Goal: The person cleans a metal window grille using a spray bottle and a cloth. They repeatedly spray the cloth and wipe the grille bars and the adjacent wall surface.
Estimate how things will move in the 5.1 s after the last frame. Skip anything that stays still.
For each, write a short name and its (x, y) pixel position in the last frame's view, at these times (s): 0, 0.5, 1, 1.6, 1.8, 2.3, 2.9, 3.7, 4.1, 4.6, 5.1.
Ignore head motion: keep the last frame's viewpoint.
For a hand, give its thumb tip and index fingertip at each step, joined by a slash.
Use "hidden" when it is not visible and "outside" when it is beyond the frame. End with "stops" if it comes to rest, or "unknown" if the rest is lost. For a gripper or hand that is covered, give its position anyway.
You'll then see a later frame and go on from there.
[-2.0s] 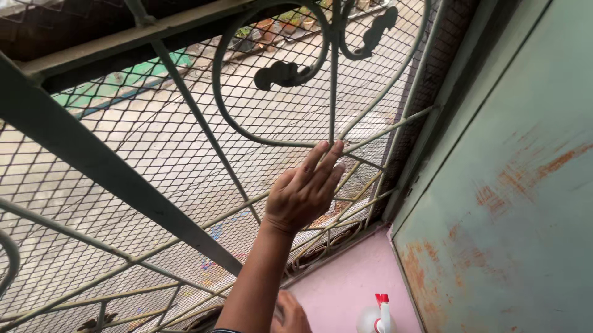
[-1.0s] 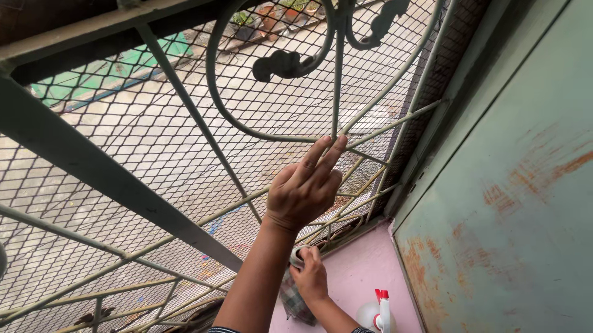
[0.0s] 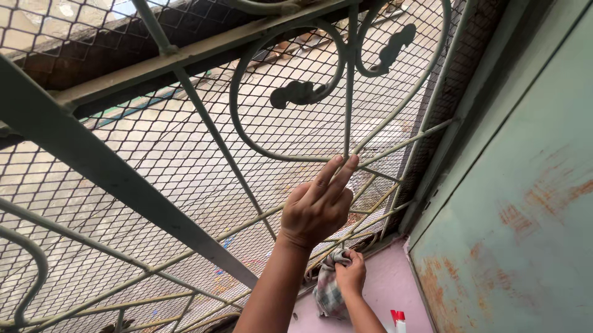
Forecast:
plaid cleaning cloth: (329, 287) (350, 266) (341, 258) (331, 268) (320, 283) (317, 324) outside outside outside outside outside
white spray bottle with red nozzle: (399, 323) (399, 323) (399, 323) (399, 323) (399, 323) (399, 323) (399, 323) outside outside outside outside
left hand: (342, 182)/(331, 202) (340, 182)/(334, 200) (343, 176)/(338, 195) (340, 175)/(337, 191) (343, 181)/(336, 197) (333, 218)/(338, 217) outside/(358, 317) outside/(336, 312) outside/(313, 298) outside/(293, 303) outside/(292, 305)
right hand: (337, 261)/(342, 254) (364, 240)/(368, 231) (376, 232)/(381, 234) (352, 253)/(361, 244) (333, 265)/(342, 255) (316, 304)/(318, 299) outside/(415, 299) outside/(383, 301) outside/(385, 301) outside outside

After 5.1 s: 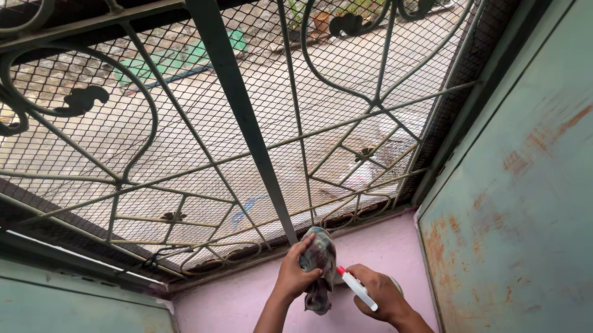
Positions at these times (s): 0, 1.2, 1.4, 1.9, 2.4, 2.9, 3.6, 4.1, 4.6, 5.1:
plaid cleaning cloth: (320, 268) (317, 280) (319, 282) (322, 281) (332, 261) (318, 271) (242, 132) (267, 205) (312, 156) (309, 176)
white spray bottle with red nozzle: (363, 290) (352, 289) (360, 289) (372, 286) (362, 254) stops
left hand: (321, 272)/(313, 233) (319, 286)/(312, 245) (321, 287)/(314, 246) (325, 284)/(316, 243) (329, 260)/(316, 225) (282, 236)/(303, 245) (253, 225)/(242, 213) (223, 198)/(220, 184) (281, 84)/(266, 46) (270, 88)/(264, 48)
right hand: (362, 295)/(344, 272) (351, 291)/(348, 272) (350, 295)/(359, 259) (378, 299)/(383, 253) (353, 273)/(362, 245) (331, 271)/(327, 251) (240, 151)/(251, 99) (267, 221)/(264, 195) (314, 168)/(322, 136) (299, 182)/(312, 159)

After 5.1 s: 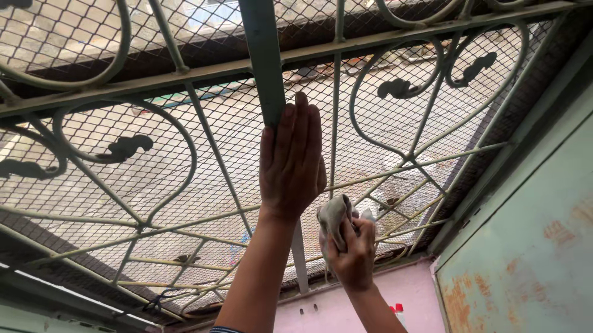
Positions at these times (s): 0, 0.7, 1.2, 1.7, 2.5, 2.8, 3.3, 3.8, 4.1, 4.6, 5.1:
plaid cleaning cloth: (335, 225) (322, 224) (398, 205) (448, 206) (444, 211) (437, 221) (397, 257) (395, 232) (403, 259) (382, 231) (381, 232)
left hand: (311, 139)/(310, 102) (331, 155)/(332, 116) (329, 154)/(329, 120) (320, 150)/(331, 125) (310, 153)/(328, 127) (310, 151)/(328, 131) (309, 147)/(326, 127) (308, 147)/(328, 125) (308, 149)/(327, 126) stops
right hand: (324, 229)/(340, 207) (310, 228)/(315, 201) (410, 181)/(423, 178) (459, 186)/(483, 173) (444, 205)/(453, 191) (440, 217)/(447, 201) (409, 235)/(421, 226) (391, 232)/(400, 219) (407, 238)/(417, 215) (391, 220)/(418, 208) (382, 233)/(395, 213)

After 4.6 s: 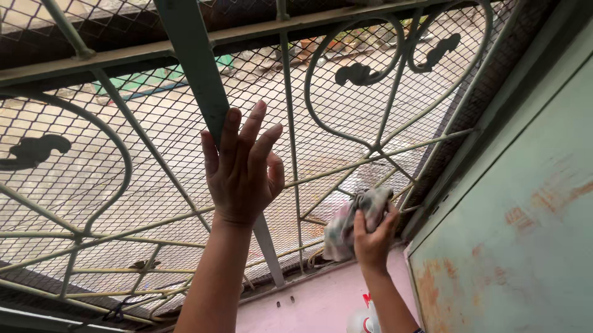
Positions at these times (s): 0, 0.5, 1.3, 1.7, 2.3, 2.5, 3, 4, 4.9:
plaid cleaning cloth: (350, 222) (346, 225) (345, 228) (387, 209) (329, 271) (350, 254) (326, 271) (367, 301) (313, 318)
left hand: (264, 146)/(276, 120) (265, 148)/(278, 123) (265, 146)/(280, 122) (263, 145)/(279, 122) (263, 144)/(277, 123) (262, 144)/(276, 123) (261, 142)/(277, 121) (271, 143)/(281, 121) (317, 303)/(301, 276)
right hand: (359, 210)/(384, 197) (347, 225)/(360, 204) (350, 212)/(356, 190) (401, 190)/(416, 173) (338, 244)/(347, 227) (354, 230)/(368, 212) (332, 247)/(341, 230) (382, 286)/(382, 269) outside/(394, 300)

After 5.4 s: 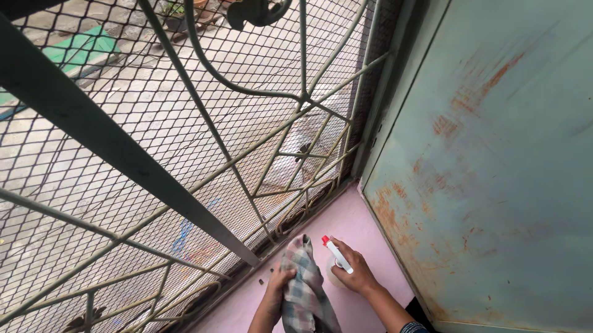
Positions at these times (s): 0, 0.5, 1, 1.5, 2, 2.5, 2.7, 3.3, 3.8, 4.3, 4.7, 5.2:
plaid cleaning cloth: (304, 287) (297, 263) (300, 256) (304, 257) (308, 262) (313, 257) (315, 257) (335, 245) (358, 240) (361, 206) (380, 45) (362, 77)
white spray bottle with red nozzle: (338, 264) (342, 268) (341, 286) (344, 282) (354, 275) (366, 265) (372, 266) (366, 247) stops
left hand: (290, 272)/(294, 261) (303, 269)/(284, 230) (308, 266)/(289, 226) (316, 266)/(300, 237) (327, 274)/(300, 237) (323, 260)/(303, 234) (319, 261)/(304, 245) (343, 232)/(325, 224) (356, 220)/(351, 219) (349, 181)/(329, 161) (329, 196)/(322, 175) (310, 203)/(307, 189)
right hand: (333, 267)/(333, 238) (343, 272)/(333, 246) (347, 283)/(333, 262) (347, 280)/(336, 263) (354, 277)/(342, 260) (353, 272)/(347, 246) (353, 287)/(347, 241) (385, 266)/(361, 236) (392, 239)/(376, 210) (357, 211)/(380, 178) (385, 12)/outside (374, 73)/(381, 31)

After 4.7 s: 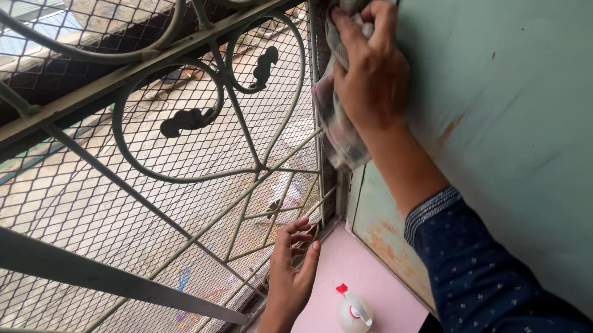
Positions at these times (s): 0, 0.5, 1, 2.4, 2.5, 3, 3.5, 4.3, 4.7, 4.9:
plaid cleaning cloth: (338, 93) (329, 116) (328, 159) (376, 175) (378, 193) (419, 224) (453, 200) (471, 212) (462, 192) (462, 168)
white spray bottle with red nozzle: (354, 311) (354, 311) (354, 311) (354, 311) (354, 311) (369, 313) (428, 309) (473, 247) (406, 191) (382, 179)
left hand: (318, 244)/(308, 222) (301, 251)/(296, 236) (319, 277)/(316, 264) (337, 331)/(306, 277) (340, 332)/(308, 280) (350, 313)/(322, 271) (345, 281)/(331, 258) (377, 240)/(379, 210) (379, 218)/(385, 188) (371, 202)/(376, 184)
right hand: (336, 60)/(333, 18) (340, 110)/(338, 71) (328, 159)/(327, 125) (363, 196)/(355, 180) (368, 213)/(357, 198) (422, 244)/(404, 224) (454, 224)/(436, 207) (476, 238)/(457, 208) (466, 218)/(448, 193) (461, 195)/(442, 174)

